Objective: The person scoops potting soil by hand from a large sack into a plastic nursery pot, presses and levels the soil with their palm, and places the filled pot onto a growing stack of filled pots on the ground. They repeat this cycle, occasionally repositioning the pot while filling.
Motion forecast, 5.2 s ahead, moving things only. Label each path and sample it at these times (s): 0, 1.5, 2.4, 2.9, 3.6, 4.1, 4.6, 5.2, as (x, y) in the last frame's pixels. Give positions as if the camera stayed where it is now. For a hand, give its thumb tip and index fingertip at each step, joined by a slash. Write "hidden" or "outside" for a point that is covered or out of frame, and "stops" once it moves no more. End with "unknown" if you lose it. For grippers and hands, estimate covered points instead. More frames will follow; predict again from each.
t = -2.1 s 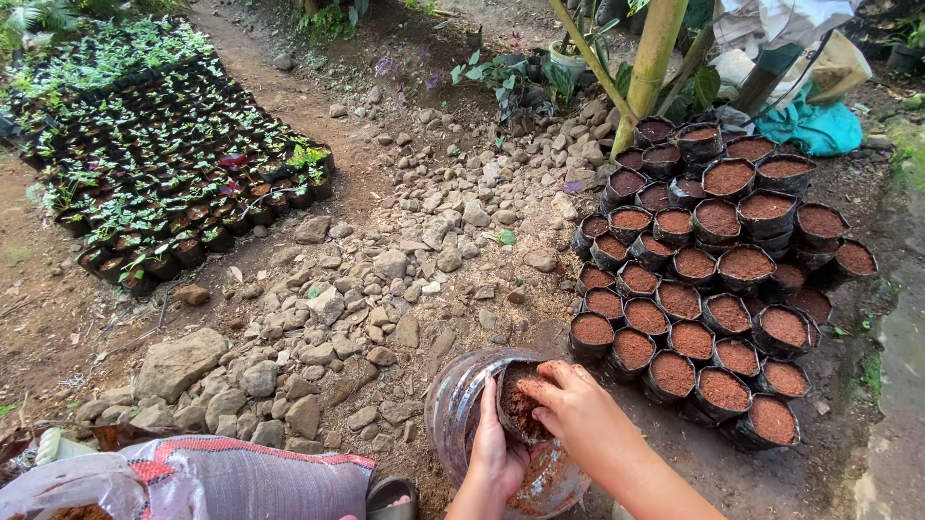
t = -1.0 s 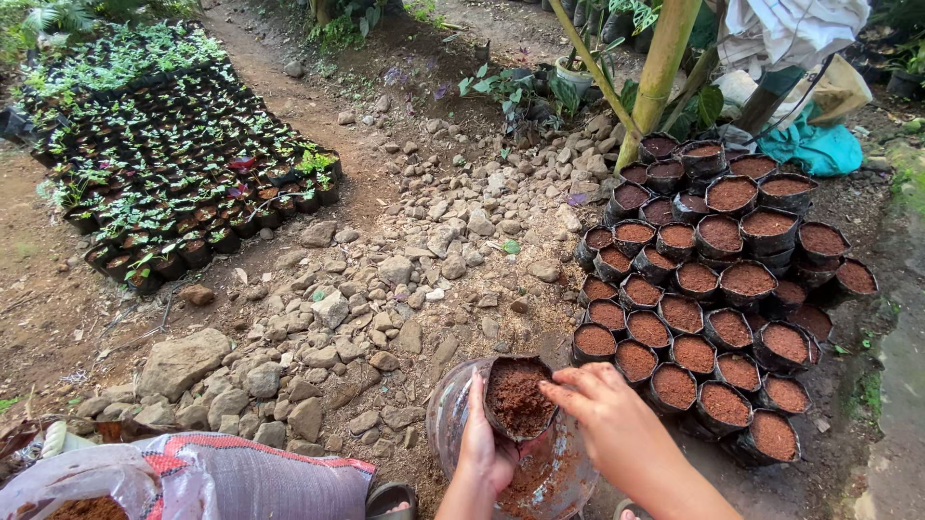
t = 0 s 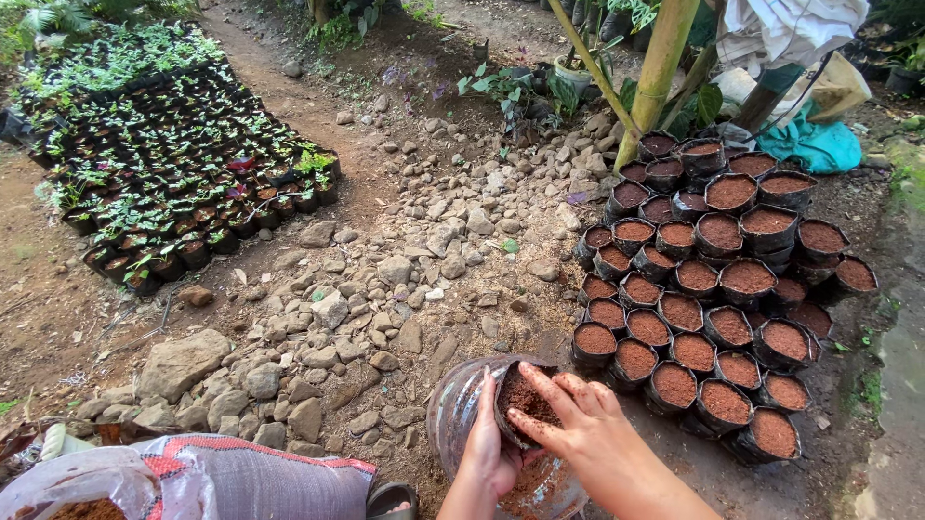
right hand: (562, 443)/(514, 415) (569, 431)/(519, 399) (564, 443)/(512, 413) (601, 426)/(530, 395) (605, 417)/(539, 373) (603, 419)/(533, 370) (575, 419)/(526, 388) (607, 442)/(538, 395)

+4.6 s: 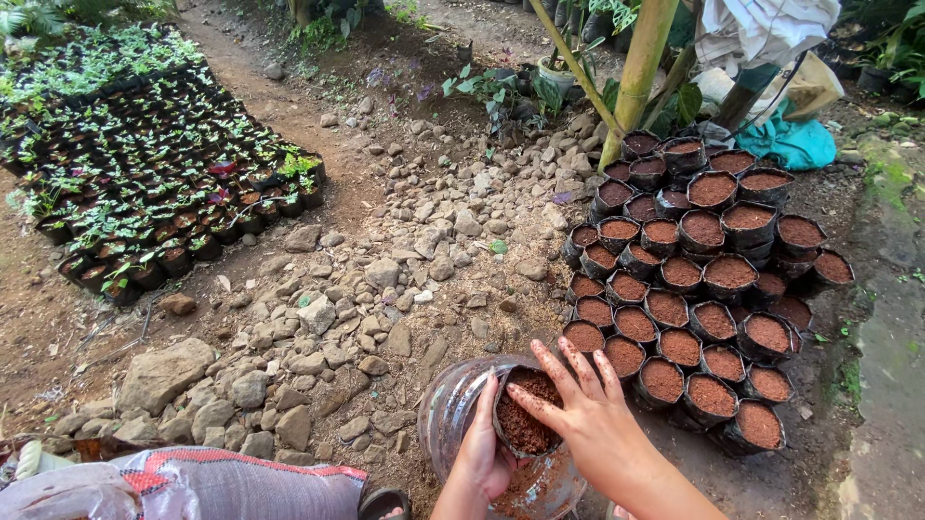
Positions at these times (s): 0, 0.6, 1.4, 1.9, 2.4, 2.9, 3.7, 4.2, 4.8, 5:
left hand: (488, 382)/(525, 385) (471, 376)/(510, 375) (478, 380)/(506, 375) (484, 383)/(516, 377) (489, 383)/(525, 379) (491, 385)/(525, 381) (494, 381)/(529, 384) (487, 381)/(522, 379) (476, 382)/(505, 373) (479, 381)/(508, 374)
right hand: (564, 417)/(515, 388) (596, 439)/(528, 395) (583, 436)/(536, 373) (583, 425)/(551, 364) (580, 417)/(539, 363) (568, 419)/(529, 369) (550, 441)/(509, 399) (565, 436)/(509, 395) (566, 395)/(581, 392) (562, 406)/(578, 406)

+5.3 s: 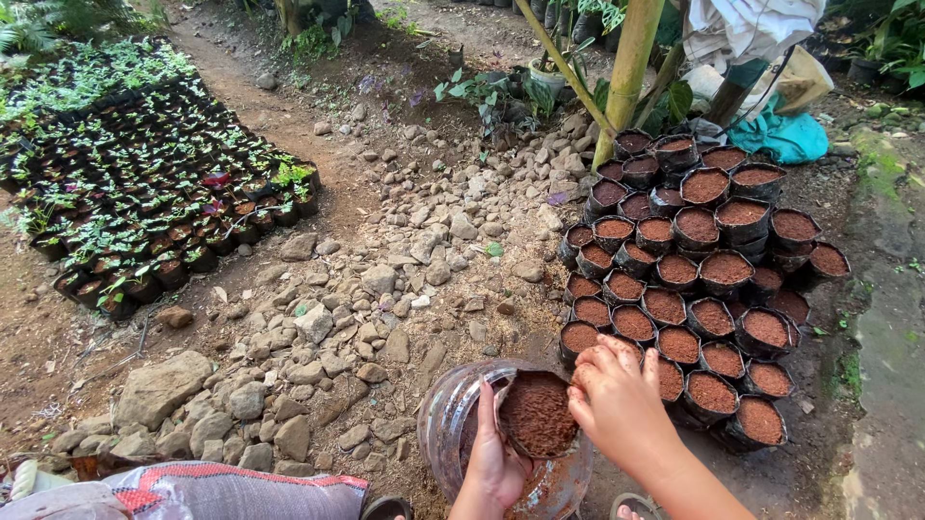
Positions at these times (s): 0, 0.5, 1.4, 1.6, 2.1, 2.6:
black plastic nursery pot filled with soil: (538, 413) (515, 394) (519, 398) (522, 402) (527, 409) (530, 415)
right hand: (573, 393)/(579, 378) (576, 432)/(551, 383) (571, 432)/(546, 372) (572, 428)/(543, 369) (578, 428)/(536, 369) (578, 423)/(523, 372)

